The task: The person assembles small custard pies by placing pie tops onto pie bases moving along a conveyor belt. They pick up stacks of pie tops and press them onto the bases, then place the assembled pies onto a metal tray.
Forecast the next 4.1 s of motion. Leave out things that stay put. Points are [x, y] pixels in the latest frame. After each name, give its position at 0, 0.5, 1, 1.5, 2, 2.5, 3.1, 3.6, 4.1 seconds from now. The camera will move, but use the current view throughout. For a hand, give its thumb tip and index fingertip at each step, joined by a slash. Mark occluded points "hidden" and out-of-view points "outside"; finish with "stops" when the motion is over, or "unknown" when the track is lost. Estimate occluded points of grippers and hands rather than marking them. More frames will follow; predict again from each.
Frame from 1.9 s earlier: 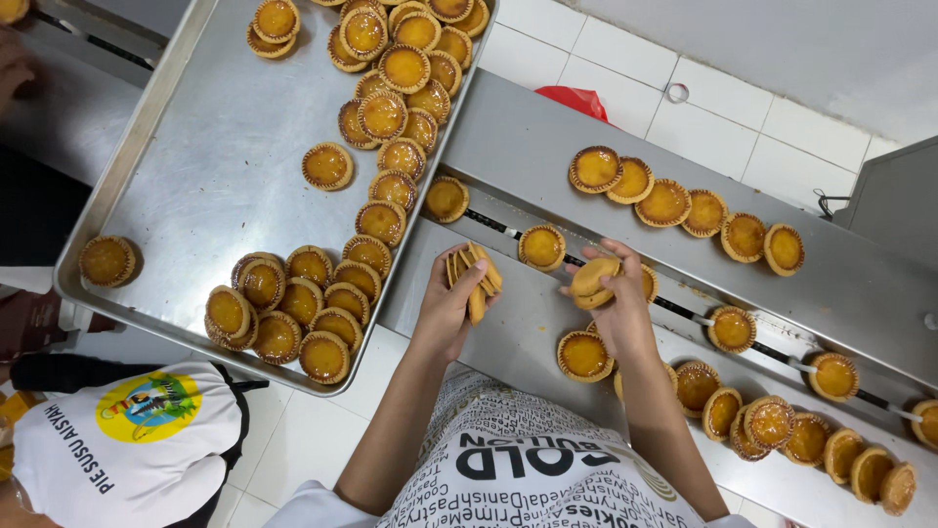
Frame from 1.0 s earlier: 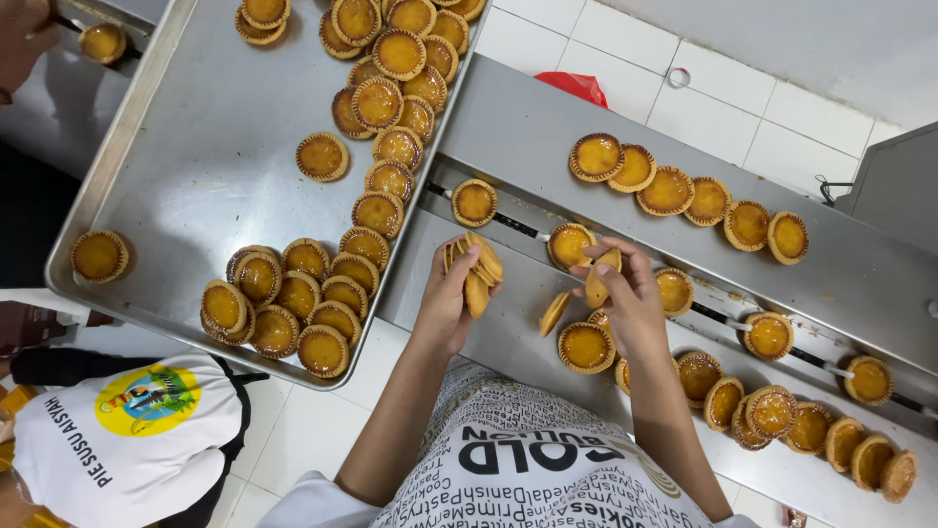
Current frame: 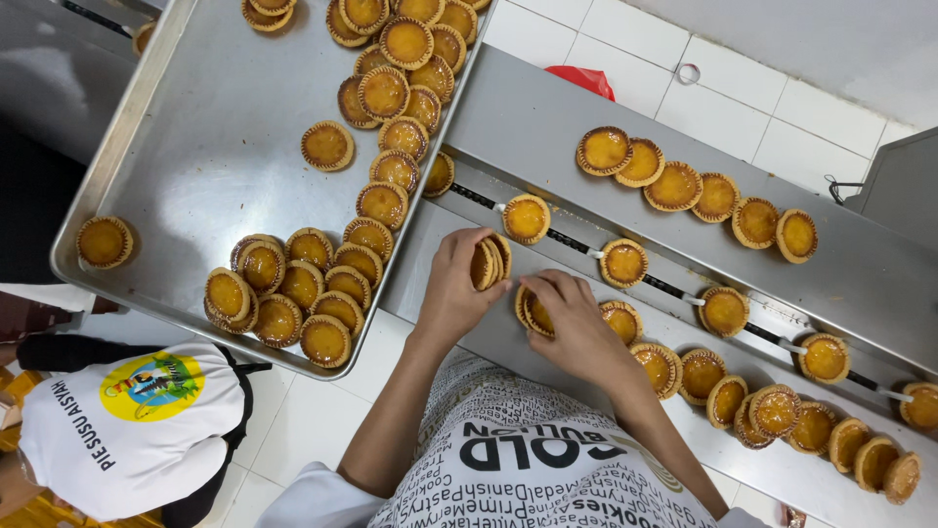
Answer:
stack of custard pies: [490, 261] [458, 245] [453, 258] [509, 279] [505, 277] [461, 250] [469, 254] [467, 260] [470, 262]
stack of custard pies: [533, 308] [535, 290] [514, 275] [588, 252] [575, 264] [501, 306] [546, 290] [560, 273] [553, 275]
left hand: [510, 282]/[490, 230] [488, 240]/[452, 222] [432, 234]/[456, 231] [518, 310]/[507, 254] [518, 305]/[516, 248] [496, 258]/[449, 223] [506, 262]/[463, 212] [499, 278]/[457, 240] [498, 293]/[465, 247]
right hand: [532, 337]/[522, 280] [526, 314]/[529, 256] [515, 301]/[518, 253] [557, 260]/[593, 223] [542, 275]/[572, 230] [507, 335]/[494, 289] [544, 318]/[551, 268] [542, 294]/[562, 247] [548, 300]/[557, 247]

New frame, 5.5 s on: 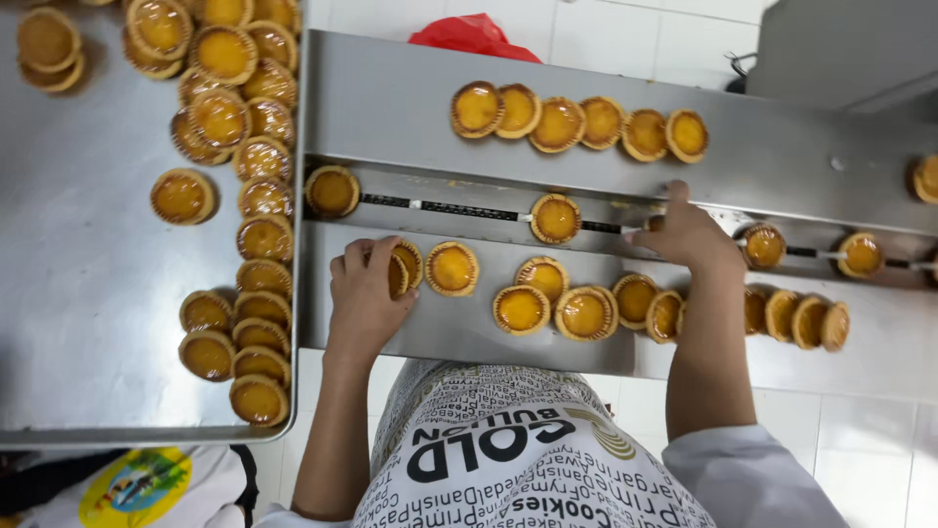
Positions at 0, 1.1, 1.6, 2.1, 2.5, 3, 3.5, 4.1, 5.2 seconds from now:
small custard pie: hidden [542, 178] [502, 157] [459, 180] [456, 222] [434, 228] [419, 256] [418, 244] [423, 249]
small custard pie: hidden [603, 143] [638, 138] [550, 158] [564, 175] [490, 208] [502, 197] [494, 216] [481, 215]
left hand: [411, 294]/[396, 241] [540, 193]/[547, 179] [488, 168]/[497, 148] [452, 187]/[455, 170] [448, 237]/[453, 214] [432, 249]/[435, 225] [420, 288]/[419, 275] [461, 223]/[456, 200] [439, 284]/[429, 217]
right hand: [627, 242]/[673, 195] [597, 159]/[623, 116] [638, 131]/[657, 86] [504, 184]/[536, 193] [586, 163]/[584, 151] [481, 208]/[484, 184] [500, 180]/[487, 174] [494, 208]/[482, 187] [483, 199]/[472, 182]

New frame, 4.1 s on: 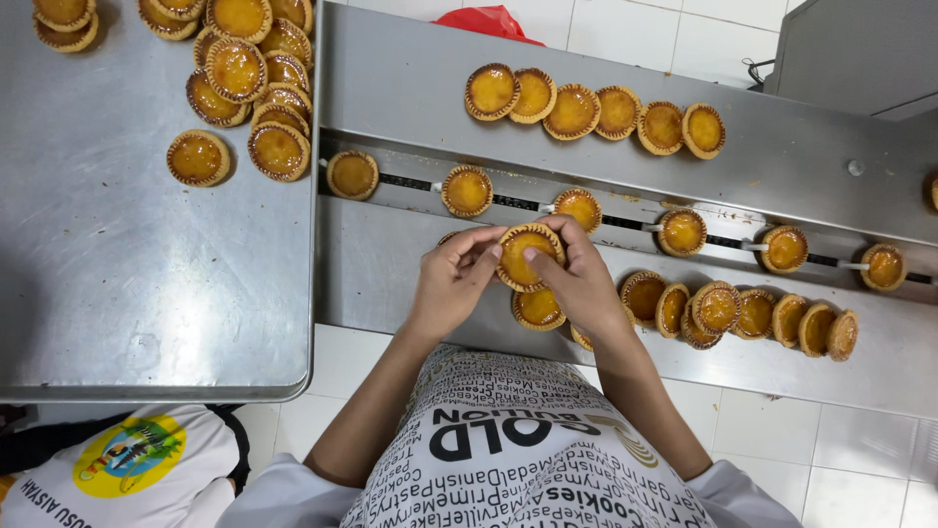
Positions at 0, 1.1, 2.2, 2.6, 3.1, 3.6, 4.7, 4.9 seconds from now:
bunch of overlapping custard pies: [531, 97] [531, 97] [531, 97] [534, 130] [473, 107] [315, 180] [374, 291] [370, 295]
bunch of overlapping custard pies: [639, 120] [639, 120] [685, 187] [671, 146] [508, 128] [488, 240] [495, 314] [508, 319]
left hand: [499, 247]/[505, 225] [449, 287]/[473, 226] [591, 181]/[626, 156] [578, 221]/[621, 168] [494, 143]/[524, 81] [355, 138]/[389, 131] [469, 328]/[486, 277] [470, 350]/[493, 284]
right hand: [532, 250]/[532, 227] [526, 237]/[524, 217] [649, 211]/[688, 144] [654, 169]/[680, 108] [511, 148]/[528, 98] [475, 263]/[491, 196] [476, 335]/[498, 279] [490, 342]/[511, 288]

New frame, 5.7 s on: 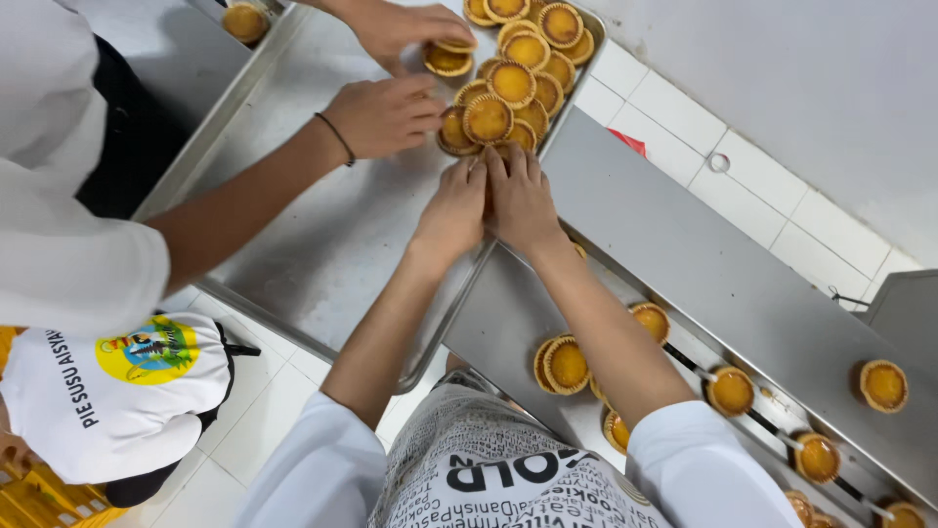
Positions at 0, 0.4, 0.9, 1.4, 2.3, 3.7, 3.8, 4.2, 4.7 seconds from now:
bunch of overlapping custard pies: [515, 332] [489, 331] stops
short stack of custard pies: hidden [522, 192] [421, 189] [454, 256] [449, 273] [401, 247] [404, 248] [402, 238] [411, 228]
tall stack of custard pies: hidden [528, 151] [561, 148] [509, 225] [618, 280] [595, 322] [597, 324] [587, 310] [593, 320]
left hand: [473, 212]/[485, 162] [524, 197]/[528, 151] [469, 244]/[459, 206] [456, 276]/[453, 244] [466, 295]/[455, 239] [415, 255]/[401, 215] [416, 255]/[402, 213] [416, 249]/[400, 209] [417, 228]/[405, 198]
right hand: [484, 215]/[492, 150] [450, 310]/[452, 264] [520, 199]/[545, 159] [488, 244]/[506, 205] [643, 276]/[613, 226] [617, 312]/[614, 308] [617, 312]/[616, 308] [604, 298]/[602, 294] [609, 309]/[611, 312]

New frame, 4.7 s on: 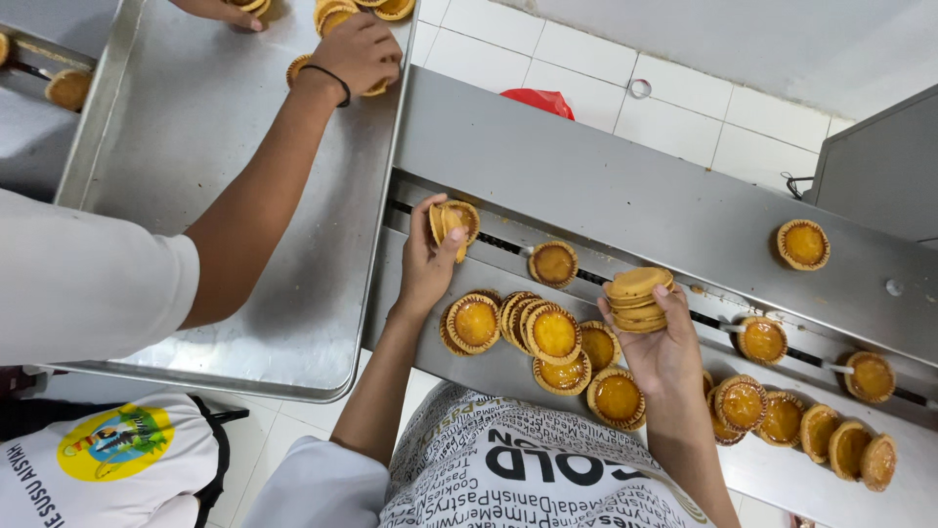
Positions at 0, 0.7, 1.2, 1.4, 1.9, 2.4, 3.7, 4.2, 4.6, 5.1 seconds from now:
right hand: [656, 287]/[659, 289] [648, 294]/[652, 299] [642, 301]/[656, 297] [645, 299]/[656, 297] [643, 299]/[655, 298] [642, 300]/[654, 298] [651, 296]/[660, 290] stops

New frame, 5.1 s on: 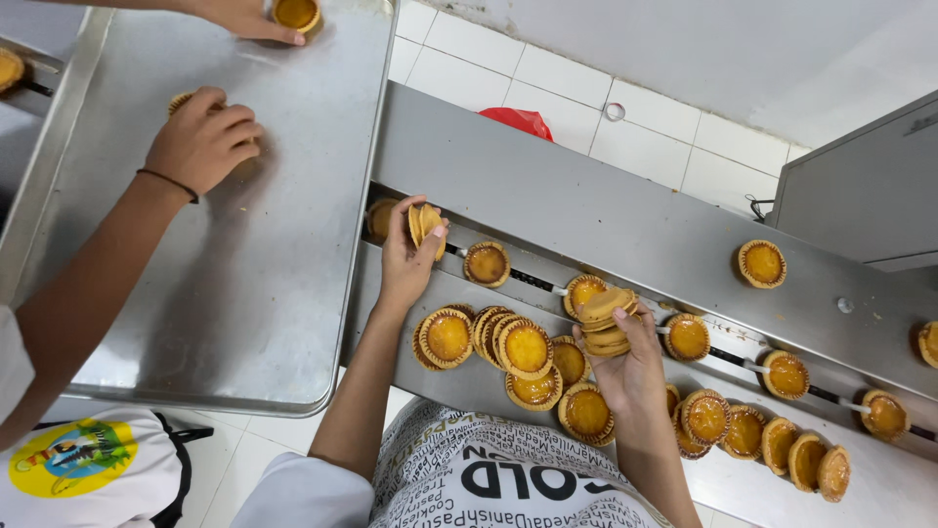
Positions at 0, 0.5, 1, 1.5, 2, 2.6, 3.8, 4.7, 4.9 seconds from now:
left hand: [439, 228]/[423, 200] [436, 228]/[421, 199] [421, 220]/[421, 199] [386, 225]/[423, 206] [408, 220]/[424, 207] [420, 224]/[423, 206] stops
right hand: [617, 311]/[626, 304] [615, 311]/[623, 305] [613, 312]/[625, 302] [616, 312]/[624, 313] [614, 314]/[620, 315] [614, 317]/[615, 314] [613, 317]/[603, 305] [613, 317]/[608, 304] [606, 316]/[612, 308]

